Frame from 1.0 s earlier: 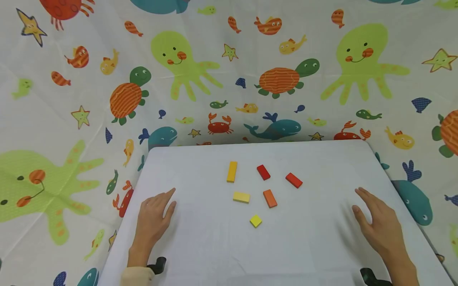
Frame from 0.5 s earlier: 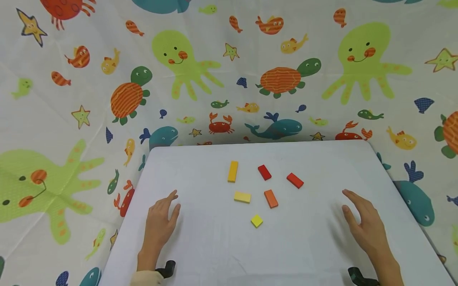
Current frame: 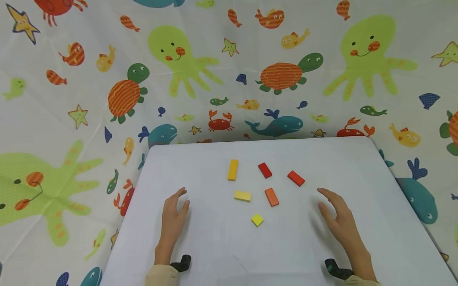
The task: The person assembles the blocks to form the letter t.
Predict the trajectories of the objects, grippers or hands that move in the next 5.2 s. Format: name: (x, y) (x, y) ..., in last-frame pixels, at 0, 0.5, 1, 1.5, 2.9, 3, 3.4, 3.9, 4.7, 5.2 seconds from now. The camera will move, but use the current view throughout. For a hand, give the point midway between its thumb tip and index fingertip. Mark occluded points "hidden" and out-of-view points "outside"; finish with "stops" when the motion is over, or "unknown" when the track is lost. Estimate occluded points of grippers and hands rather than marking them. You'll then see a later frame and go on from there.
left hand: (181, 197) (193, 191) (207, 187) (216, 181) (230, 175) stops
right hand: (315, 198) (295, 199) (280, 196) (273, 187) (260, 172) (259, 171) (257, 170) stops

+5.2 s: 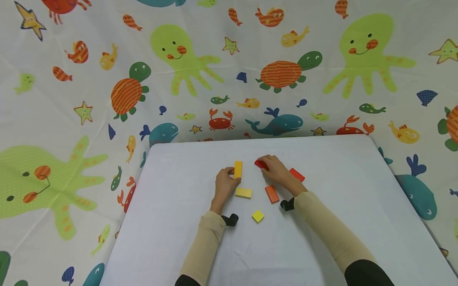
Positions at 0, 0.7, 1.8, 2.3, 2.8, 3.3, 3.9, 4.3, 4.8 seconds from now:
long golden-yellow block: (238, 170) (241, 172) (248, 173) (251, 173) (253, 173) stops
red rectangular block: (262, 165) (259, 164) (252, 161) stops
left hand: (233, 175) (236, 177) (243, 178) (247, 178) (249, 177) (251, 177) (247, 172) (247, 165) (251, 166)
right hand: (255, 166) (252, 165) (250, 160) (249, 159) (247, 159) (247, 160) (247, 162) (247, 161) (252, 159)

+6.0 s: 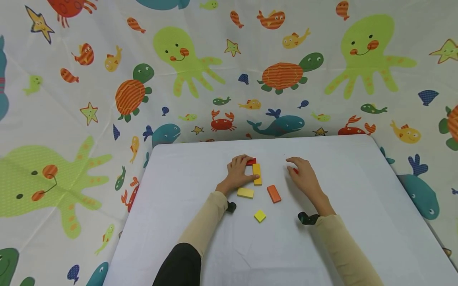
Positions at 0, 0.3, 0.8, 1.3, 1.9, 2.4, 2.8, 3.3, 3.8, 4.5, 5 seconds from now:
red rectangular block: (296, 172) (296, 174) (297, 174) (293, 172) (283, 168) (277, 165) (273, 163) (268, 162) (264, 161) stops
right hand: (284, 165) (290, 168) (291, 171) (288, 170) (277, 166) (270, 164) (266, 162) (260, 161) (256, 161) stops

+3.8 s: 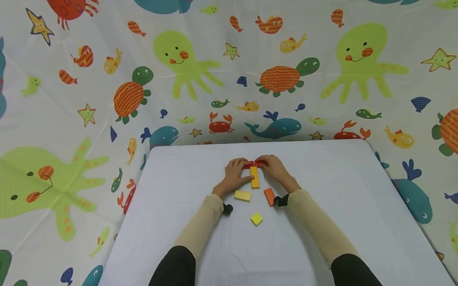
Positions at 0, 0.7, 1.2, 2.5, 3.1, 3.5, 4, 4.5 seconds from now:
orange rectangular block: (270, 197) (270, 197) (270, 197) (270, 197) (270, 197) (271, 198) (268, 189) (264, 176)
right hand: (253, 163) (252, 163) (252, 163) (260, 180) (264, 198) (266, 199) (263, 190) (258, 176)

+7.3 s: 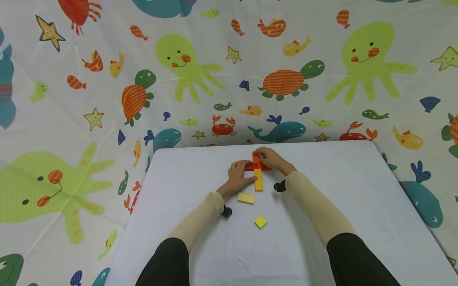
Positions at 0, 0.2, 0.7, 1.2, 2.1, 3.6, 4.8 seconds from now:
right hand: (252, 157) (253, 157) (251, 157) (251, 157) (259, 161) stops

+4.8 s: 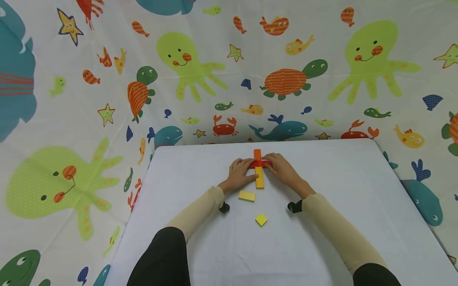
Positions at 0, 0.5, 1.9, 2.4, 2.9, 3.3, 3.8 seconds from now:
right hand: (259, 163) (258, 170) (260, 215) (258, 222) stops

